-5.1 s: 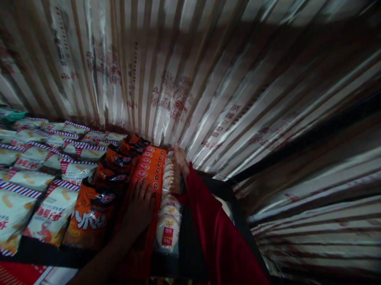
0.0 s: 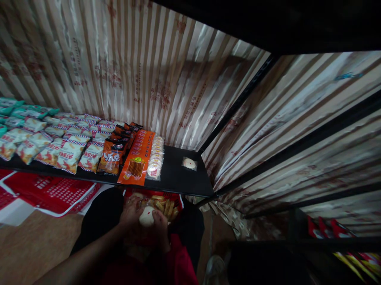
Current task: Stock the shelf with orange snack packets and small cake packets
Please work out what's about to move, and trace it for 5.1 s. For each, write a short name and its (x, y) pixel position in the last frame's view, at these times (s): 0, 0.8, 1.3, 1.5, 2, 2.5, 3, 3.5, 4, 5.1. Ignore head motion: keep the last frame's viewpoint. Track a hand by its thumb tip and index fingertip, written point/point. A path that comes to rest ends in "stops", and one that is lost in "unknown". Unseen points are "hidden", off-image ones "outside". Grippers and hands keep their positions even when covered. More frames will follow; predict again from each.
small round white cake in clear packet with red label: (147, 216) (157, 201) (165, 191) (168, 189) (165, 188) (165, 192) (171, 196) (182, 166) (177, 148) (171, 143)
left hand: (142, 208)/(142, 202) (154, 190)/(151, 190) (160, 193)/(156, 191) (159, 189)/(160, 192) (154, 180)/(163, 184) (163, 191)/(165, 189) (174, 189)/(173, 188) (174, 167)/(176, 159) (178, 154)/(177, 151) unknown
right hand: (155, 209)/(149, 211) (165, 199)/(161, 200) (171, 195)/(170, 194) (173, 196)/(173, 194) (173, 198)/(170, 195) (175, 196)/(173, 192) (174, 191)/(173, 187) (186, 164)/(187, 164) (180, 149)/(181, 148) (175, 144)/(176, 144)

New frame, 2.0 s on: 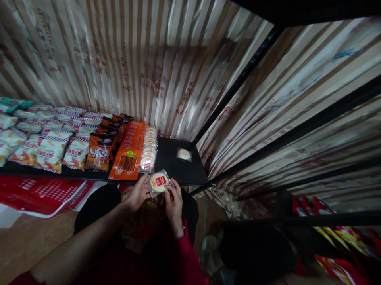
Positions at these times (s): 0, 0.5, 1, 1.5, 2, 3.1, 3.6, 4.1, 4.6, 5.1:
small round white cake in clear packet with red label: (159, 182) (159, 187) (165, 191) (175, 159) (170, 141) (164, 136) stops
left hand: (147, 175)/(157, 177) (157, 185)/(160, 183) (168, 183)/(167, 180) (169, 160)/(170, 151) (173, 145)/(171, 142) unknown
right hand: (167, 191)/(164, 188) (169, 189)/(167, 185) (169, 184)/(168, 180) (181, 156)/(182, 155) (175, 140)/(175, 139) (169, 135)/(170, 135) (170, 135)/(170, 134) (163, 147)/(160, 144) (127, 179)/(127, 170) (131, 179)/(128, 172)

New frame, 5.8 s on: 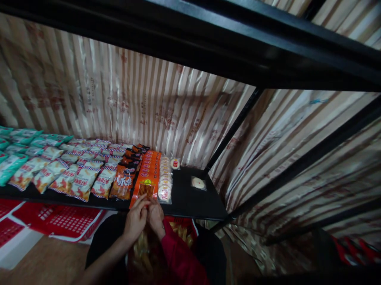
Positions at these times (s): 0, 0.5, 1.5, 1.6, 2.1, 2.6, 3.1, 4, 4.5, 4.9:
left hand: (143, 208)/(150, 204) (151, 185)/(156, 185) (153, 184)/(156, 184) (153, 184)/(156, 183) (153, 184)/(156, 181) (152, 181)/(151, 174) stops

